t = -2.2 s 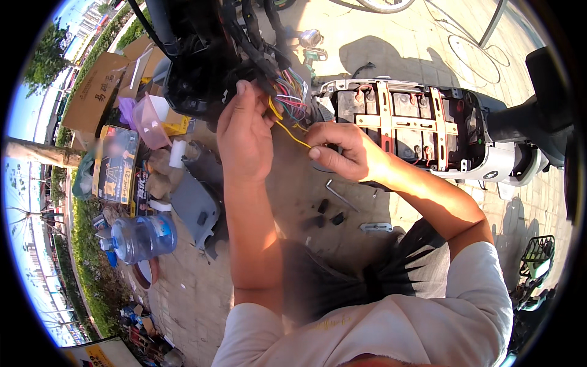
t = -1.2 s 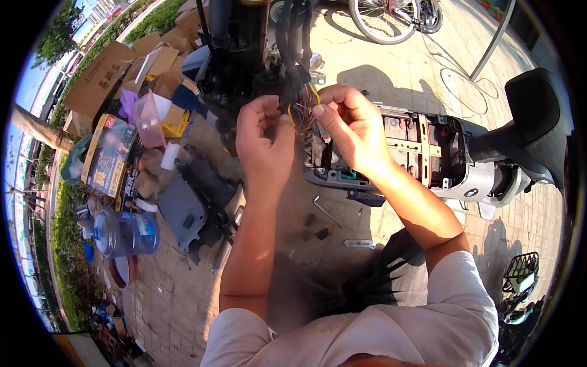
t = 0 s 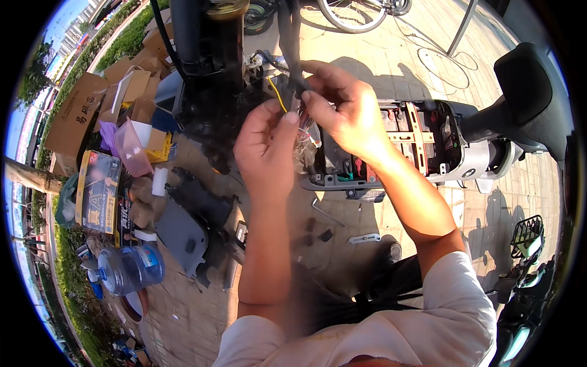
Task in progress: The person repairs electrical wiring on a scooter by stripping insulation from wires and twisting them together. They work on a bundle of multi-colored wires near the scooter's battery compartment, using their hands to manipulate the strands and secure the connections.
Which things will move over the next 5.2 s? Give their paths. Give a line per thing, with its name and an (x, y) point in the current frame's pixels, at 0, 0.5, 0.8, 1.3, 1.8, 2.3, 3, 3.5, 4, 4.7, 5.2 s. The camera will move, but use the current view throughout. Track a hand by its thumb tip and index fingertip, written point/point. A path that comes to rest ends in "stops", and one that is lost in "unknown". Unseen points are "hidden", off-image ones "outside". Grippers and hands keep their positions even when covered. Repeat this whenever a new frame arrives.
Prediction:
black-sleeved bundle of multi-colored wires: (297, 96) (291, 101) (291, 103) (292, 110) (287, 109) (282, 106) (280, 110) (284, 109) (289, 112) (293, 116) (292, 117)
yellow wire: (278, 95) (266, 101) (270, 99) (267, 104) (256, 115) (258, 113) (261, 107) (260, 106) (253, 142) (258, 147) (256, 148)
left hand: (292, 115)/(283, 99) (278, 124)/(282, 107) (285, 122)/(285, 104) (282, 116)/(277, 105) (279, 121)/(275, 106) (287, 114)/(279, 103) (279, 117)/(277, 101) (276, 117)/(275, 107) (299, 125)/(293, 109) (299, 123)/(292, 113) (294, 122)/(293, 109)
right hand: (307, 98)/(304, 68) (309, 85)/(310, 69) (304, 102)/(299, 89) (295, 98)/(292, 94) (296, 97)/(287, 89) (294, 91)/(285, 83) (288, 98)/(284, 95) (292, 98)/(287, 94) (292, 111)/(291, 102) (305, 105)/(294, 100) (307, 114)/(297, 102)

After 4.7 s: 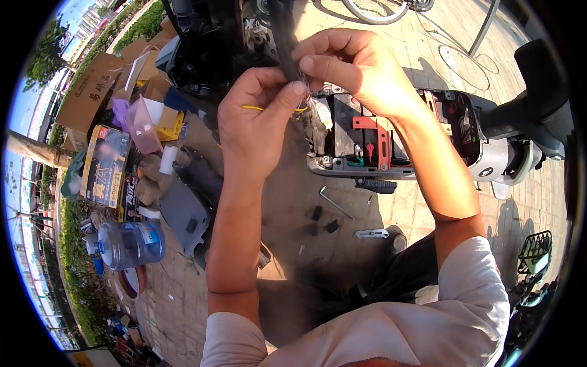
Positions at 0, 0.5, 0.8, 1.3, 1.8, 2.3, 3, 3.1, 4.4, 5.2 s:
black-sleeved bundle of multi-colored wires: (294, 77) (294, 79) (294, 81) (280, 78) (286, 81) (286, 79) (291, 82) (291, 82) (294, 81) (289, 79)
yellow wire: (255, 108) (253, 109) (253, 114) (236, 98) (236, 101) (239, 102) (246, 89) (244, 91) (256, 80) (243, 71)
left hand: (301, 84)/(295, 75) (295, 83)/(296, 71) (297, 88)/(299, 74) (278, 84)/(283, 70) (279, 86)/(283, 74) (279, 86)/(283, 77) (286, 90)/(287, 79) (284, 90)/(285, 79) (292, 83)/(283, 80) (275, 79)/(277, 74)
right hand: (308, 63)/(297, 61) (309, 73)/(301, 64) (293, 66)/(294, 64) (294, 60)/(289, 61) (303, 77)/(296, 69) (302, 76)/(293, 67) (279, 63)/(285, 66) (277, 59)/(287, 66) (272, 55)/(293, 72) (277, 60)/(281, 67)

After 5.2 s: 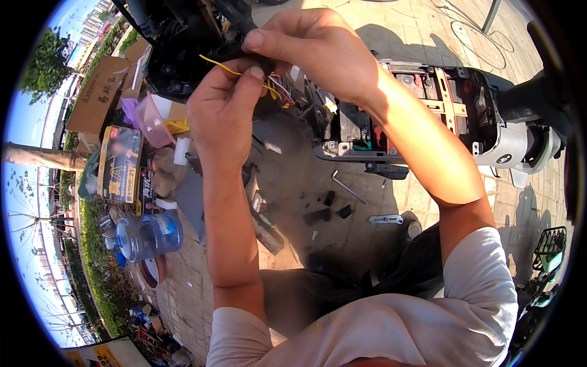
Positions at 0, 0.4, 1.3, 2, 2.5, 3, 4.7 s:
black-sleeved bundle of multi-colored wires: (269, 67) (257, 72) (252, 72) (249, 76) (254, 59) (260, 64) (279, 70)
yellow wire: (221, 65) (215, 75) (229, 102) (210, 91) (225, 79) (236, 83) (232, 90)
left hand: (255, 69)/(258, 62) (241, 75)/(238, 55) (247, 87)/(243, 77) (237, 83)/(234, 79) (256, 69)/(248, 50) (271, 71)/(254, 53) (273, 78)/(245, 50)
right hand: (249, 50)/(260, 55) (283, 74)/(262, 52) (268, 82)/(272, 61) (265, 75)/(263, 60) (272, 44)/(263, 36) (255, 47)/(256, 50) (269, 38)/(275, 56)

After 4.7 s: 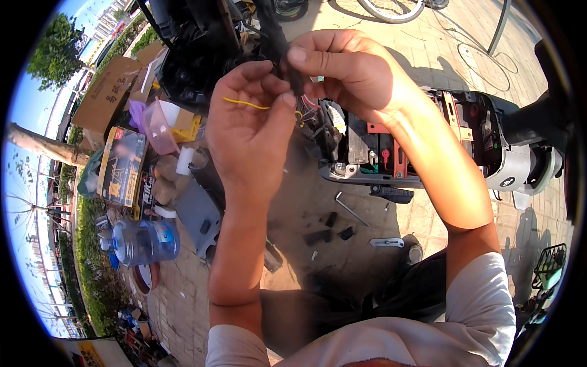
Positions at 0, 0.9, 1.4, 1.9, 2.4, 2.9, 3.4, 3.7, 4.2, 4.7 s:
black-sleeved bundle of multi-colored wires: (297, 88) (279, 87) (285, 87) (278, 89) (277, 87) (269, 74) (267, 79) (272, 73) (272, 84) (272, 76)
yellow wire: (247, 104) (238, 102) (241, 101) (229, 102) (244, 108) (220, 101) (246, 107) (221, 103) (219, 110) (231, 115)
left hand: (290, 96)/(263, 64) (285, 94)/(276, 91) (291, 98)/(282, 95) (273, 94)/(278, 85) (275, 98)/(269, 91) (253, 69)/(258, 63) (246, 71)/(261, 64) (257, 71)/(272, 66) (256, 84)/(274, 64) (266, 87)/(264, 73)
right hand: (290, 54)/(293, 73) (297, 90)/(289, 81) (298, 84)/(291, 80) (297, 85)/(290, 82) (295, 84)/(292, 74) (283, 98)/(288, 91) (283, 89)/(289, 89) (284, 89)/(294, 86) (287, 90)/(292, 83) (287, 78)/(290, 70)

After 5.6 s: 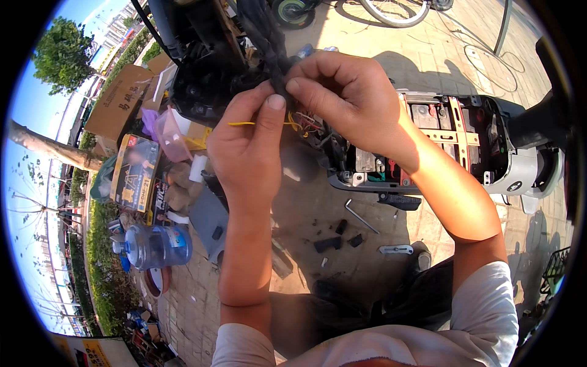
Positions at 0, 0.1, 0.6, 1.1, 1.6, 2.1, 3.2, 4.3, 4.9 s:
yellow wire: (242, 123) (246, 127) (249, 124) (246, 122) (258, 125) (242, 124) (267, 108) (243, 113) (246, 121)
left hand: (272, 98)/(273, 84) (275, 100)/(273, 89) (277, 102)/(277, 87) (280, 103)/(277, 85) (287, 105)/(280, 83) (286, 101)/(287, 79) (251, 72)/(276, 70) (271, 86)/(283, 70) (291, 105)/(289, 75)
right hand: (296, 90)/(295, 88) (291, 92)/(297, 88) (291, 88)/(295, 90) (296, 92)/(298, 87) (292, 83)/(298, 96) (299, 75)/(298, 93) (292, 72)/(294, 95) (282, 84)/(299, 85) (296, 66)/(314, 77)

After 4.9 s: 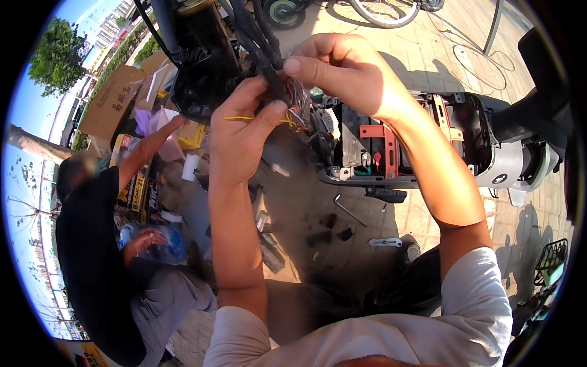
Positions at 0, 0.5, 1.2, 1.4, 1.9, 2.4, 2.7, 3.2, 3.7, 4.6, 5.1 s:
black-sleeved bundle of multi-colored wires: (279, 90) (280, 93) (291, 94) (297, 92) (293, 91) (295, 90) (292, 86) (284, 92) (285, 94) (290, 91) (291, 97)
yellow wire: (240, 118) (251, 118) (248, 122) (255, 112) (260, 112) (254, 119) (257, 124) (239, 116) (269, 129) (277, 143) (290, 134)
left hand: (281, 104)/(279, 77) (283, 113)/(280, 101) (277, 103)/(273, 84) (288, 95)/(289, 77) (296, 97)/(293, 75) (289, 98)/(292, 77) (285, 94)/(287, 79) (275, 97)/(286, 80) (269, 88)/(274, 79) (275, 106)/(278, 95) (282, 105)/(261, 89)
right hand: (285, 70)/(301, 79) (268, 71)/(284, 70) (313, 94)/(305, 94) (325, 90)/(310, 88) (308, 104)/(303, 92) (304, 84)/(307, 84) (303, 88)/(313, 82) (288, 89)/(308, 86) (287, 87)/(316, 85) (295, 79)/(303, 76) (301, 105)/(296, 91)

